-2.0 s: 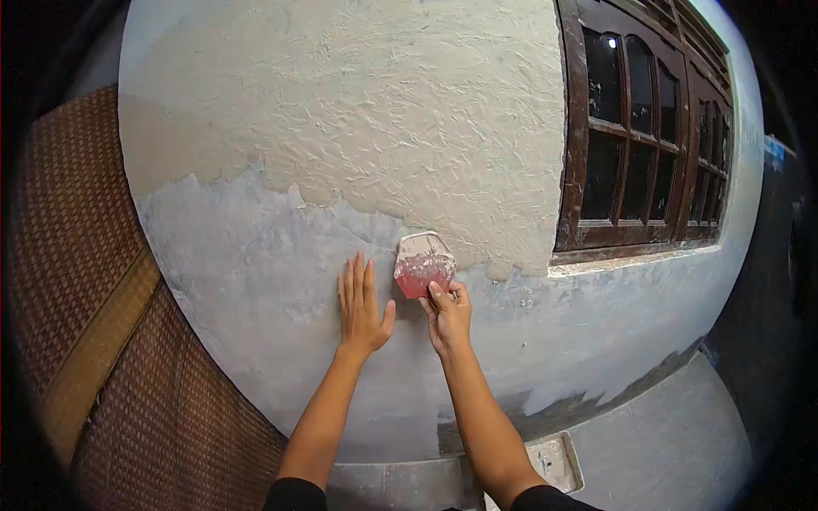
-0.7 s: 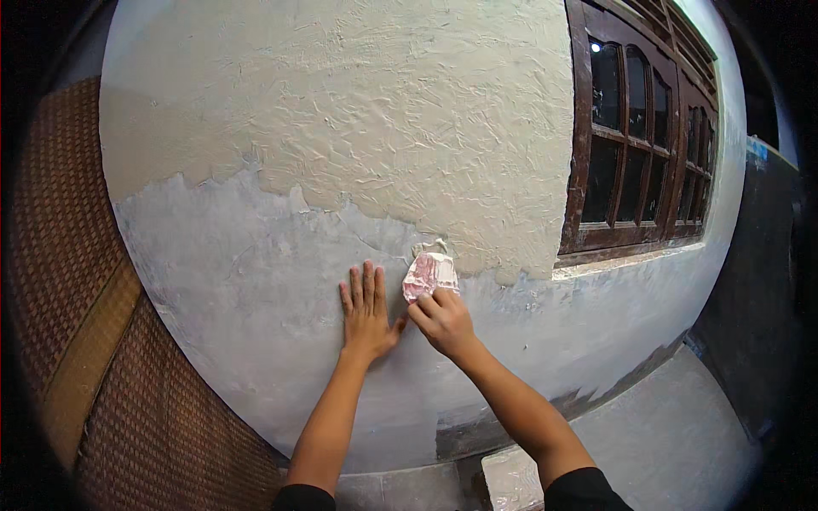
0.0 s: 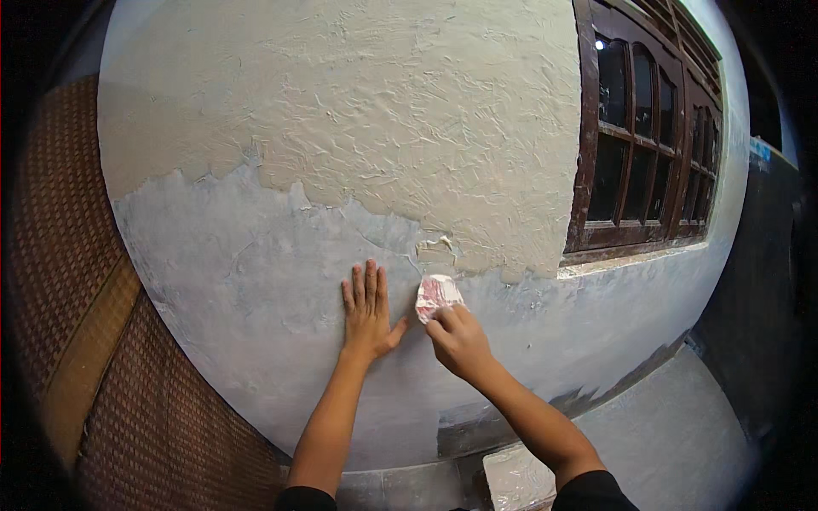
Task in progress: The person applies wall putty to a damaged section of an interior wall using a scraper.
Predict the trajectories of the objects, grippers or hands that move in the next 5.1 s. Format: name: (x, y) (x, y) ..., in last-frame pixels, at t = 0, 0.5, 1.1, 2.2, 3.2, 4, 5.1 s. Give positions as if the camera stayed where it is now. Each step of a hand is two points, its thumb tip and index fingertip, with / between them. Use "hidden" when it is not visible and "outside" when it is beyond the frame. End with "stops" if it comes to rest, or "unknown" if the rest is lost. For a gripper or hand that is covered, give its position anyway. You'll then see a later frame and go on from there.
red plastic putty scraper: (437, 296) (447, 246) (460, 222) (459, 222) (462, 230) (487, 225) (471, 220)
right hand: (433, 333)/(430, 327) (469, 240)/(469, 224) (476, 211)/(471, 195) (479, 207)/(477, 191) (479, 215)/(477, 202) (504, 218)/(506, 207) (491, 211)/(492, 197)

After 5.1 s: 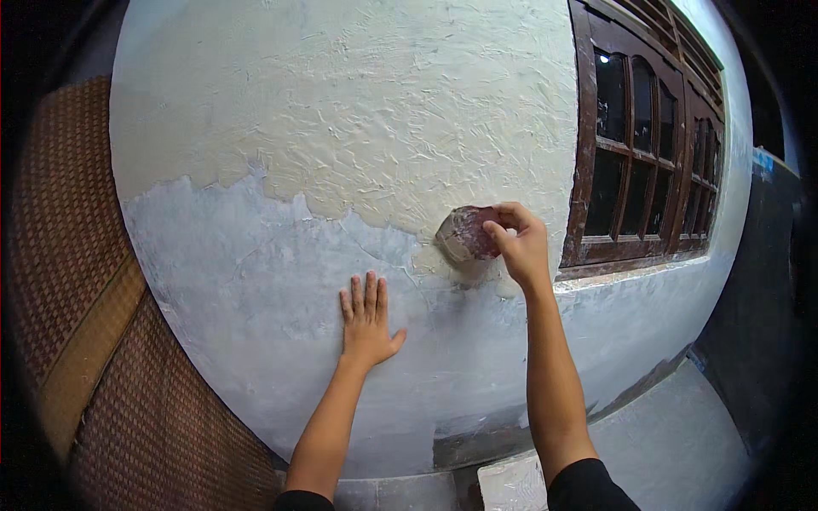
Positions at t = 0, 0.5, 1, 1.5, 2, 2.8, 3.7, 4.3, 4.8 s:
red plastic putty scraper: (468, 234) (458, 234) (458, 229) (453, 232) (457, 232) (483, 259) (487, 270) (466, 293) (456, 286)
right hand: (487, 225)/(488, 211) (473, 223)/(470, 207) (475, 218)/(471, 202) (467, 220)/(461, 206) (470, 220)/(465, 206) (503, 254)/(510, 243) (506, 270)/(517, 261) (482, 301)/(495, 295) (475, 294)/(487, 287)

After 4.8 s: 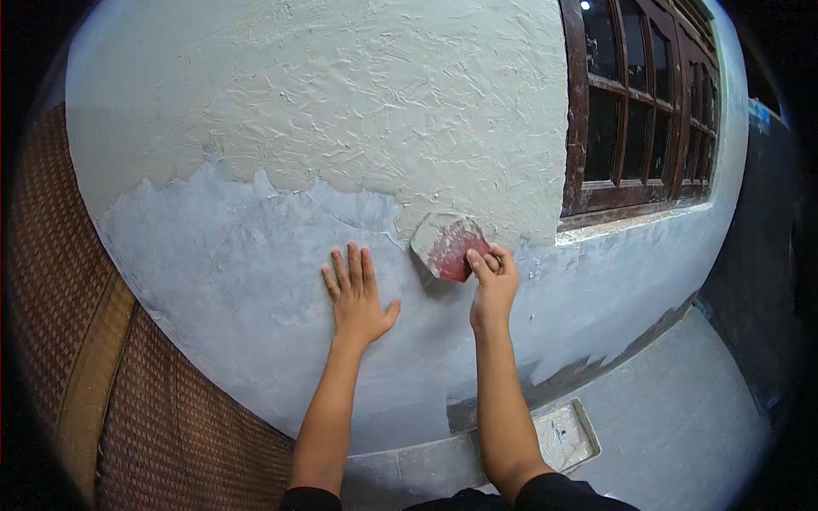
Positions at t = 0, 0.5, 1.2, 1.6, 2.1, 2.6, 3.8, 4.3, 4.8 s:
red plastic putty scraper: (450, 247) (459, 252) (464, 244) (469, 246) (467, 245) (482, 263) (466, 219) (469, 215) (477, 201)
right hand: (471, 254)/(484, 245) (477, 253)/(489, 244) (477, 244)/(489, 236) (486, 248)/(499, 241) (486, 251)/(500, 242) (504, 261)/(512, 247) (485, 204)/(482, 189) (488, 199)/(486, 183) (489, 194)/(486, 178)

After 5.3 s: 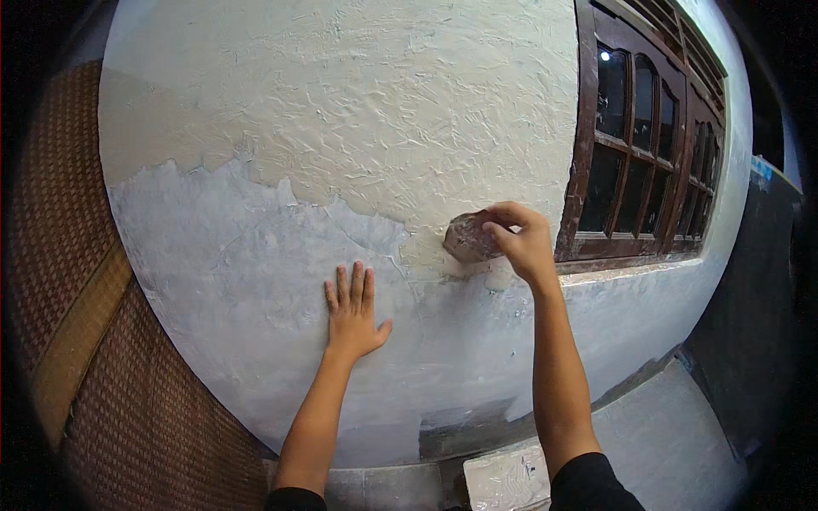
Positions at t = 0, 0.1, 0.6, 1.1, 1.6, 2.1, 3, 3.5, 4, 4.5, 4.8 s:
red plastic putty scraper: (474, 238) (473, 243) (483, 235) (493, 236) (484, 246) (512, 240) (552, 238) (553, 332) (554, 428) (559, 453) (556, 453)
right hand: (489, 230)/(488, 216) (487, 232)/(484, 217) (494, 227)/(493, 213) (504, 228)/(505, 215) (504, 234)/(506, 222) (525, 236)/(525, 224) (567, 236)/(572, 224) (568, 330)/(574, 323) (561, 427)/(565, 424) (565, 453)/(569, 450) (562, 451)/(564, 449)

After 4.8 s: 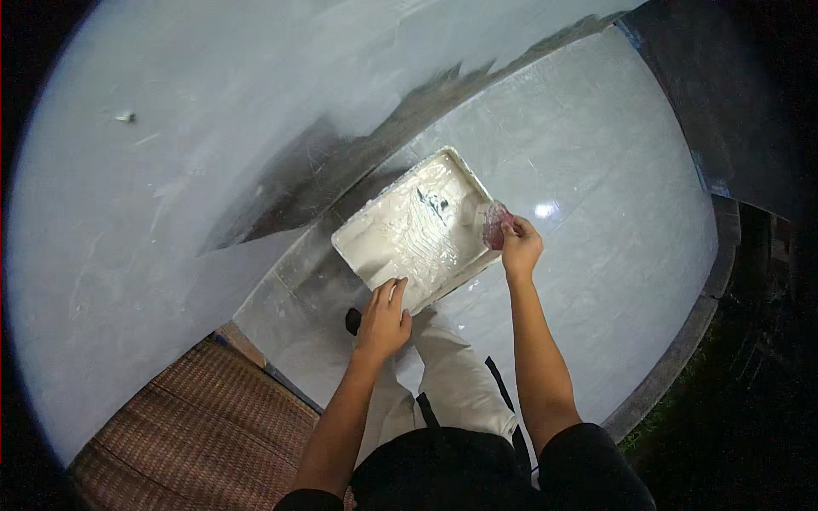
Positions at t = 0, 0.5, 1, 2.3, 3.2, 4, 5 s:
red plastic putty scraper: (493, 225) (469, 200) (461, 192) (438, 212) (433, 218) (415, 228) hidden
left hand: (403, 314)/(399, 281) (406, 299)/(402, 268) (402, 295)/(396, 265) (394, 290)/(384, 262) (390, 288)/(379, 259) (362, 284)/(336, 252) (121, 415)/(69, 404)
right hand: (502, 224)/(505, 217) (476, 200)/(475, 192) (471, 192)/(468, 184) (446, 212)/(446, 203) (447, 214)/(447, 210) (436, 229)/(433, 217) unknown

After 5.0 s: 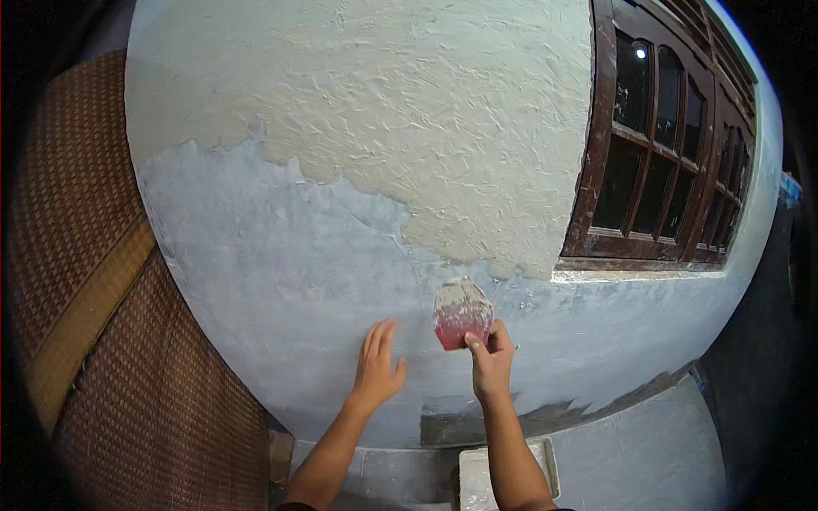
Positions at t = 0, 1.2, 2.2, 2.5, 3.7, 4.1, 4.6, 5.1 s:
red plastic putty scraper: (463, 316) (427, 277) (471, 262) (461, 254) (474, 250) (470, 249) (459, 256) (454, 231)
left hand: (400, 359)/(394, 324) (372, 301)/(359, 261) unknown
right hand: (469, 336)/(479, 336) (405, 301)/(405, 301) (490, 265)/(489, 245) (477, 249)/(480, 233) (498, 241)/(499, 225) (496, 241)/(496, 226) (486, 248)/(485, 232) (474, 228)/(469, 212)

